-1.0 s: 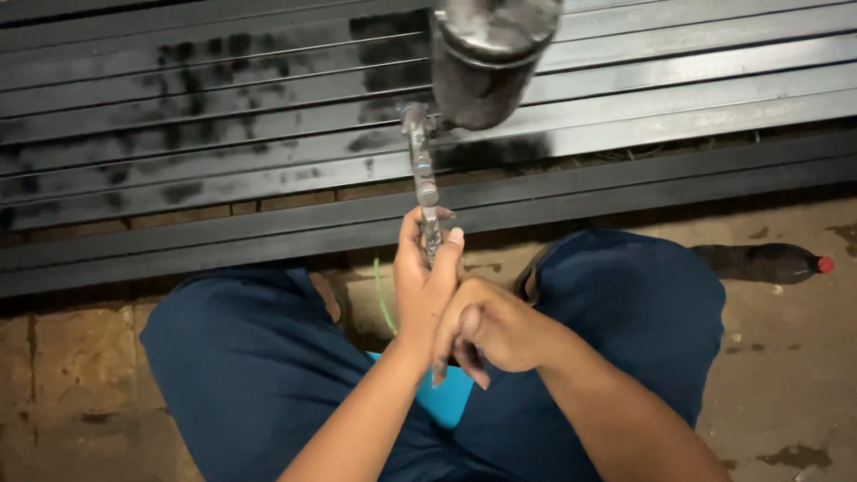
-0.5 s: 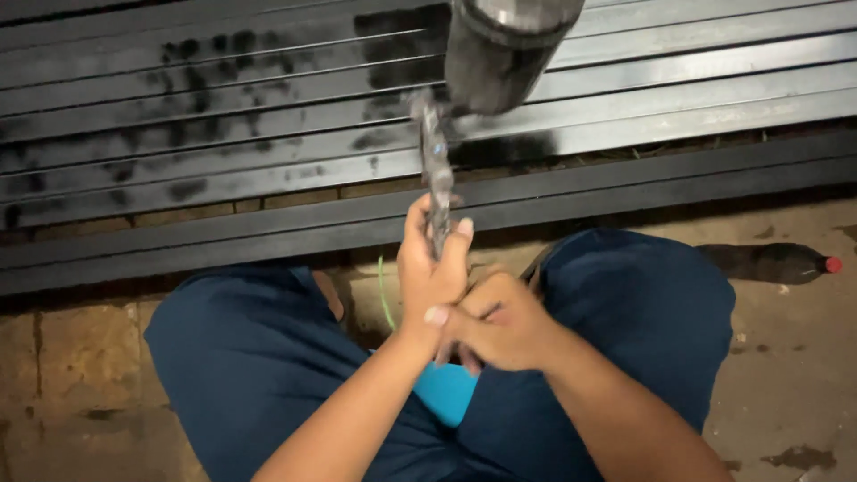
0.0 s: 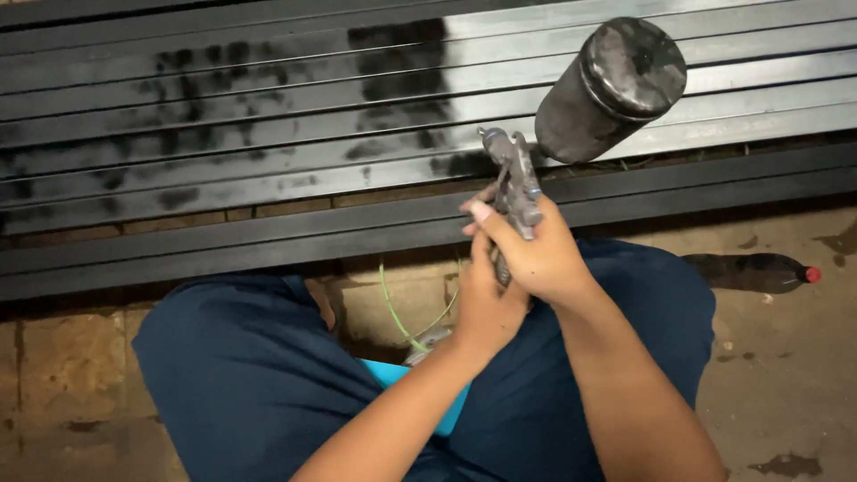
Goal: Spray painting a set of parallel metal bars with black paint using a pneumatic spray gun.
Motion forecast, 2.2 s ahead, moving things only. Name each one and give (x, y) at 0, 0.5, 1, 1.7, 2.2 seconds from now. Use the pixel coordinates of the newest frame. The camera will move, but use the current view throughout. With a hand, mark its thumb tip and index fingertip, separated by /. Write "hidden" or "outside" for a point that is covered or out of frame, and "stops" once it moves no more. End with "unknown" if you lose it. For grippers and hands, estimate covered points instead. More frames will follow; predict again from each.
metal spray gun with black paint cup: (518, 177) (568, 162) (546, 156) (547, 143) (545, 145)
green air hose: (408, 337) (463, 348) (464, 345) stops
left hand: (527, 263)/(495, 222) (496, 355)/(485, 351) (470, 351)/(484, 341) (472, 343)/(471, 331) (479, 345)/(478, 335)
right hand: (476, 205)/(475, 201) (531, 187)/(531, 174) (500, 173)/(507, 174) (516, 154)/(501, 171) (514, 154)/(509, 188)

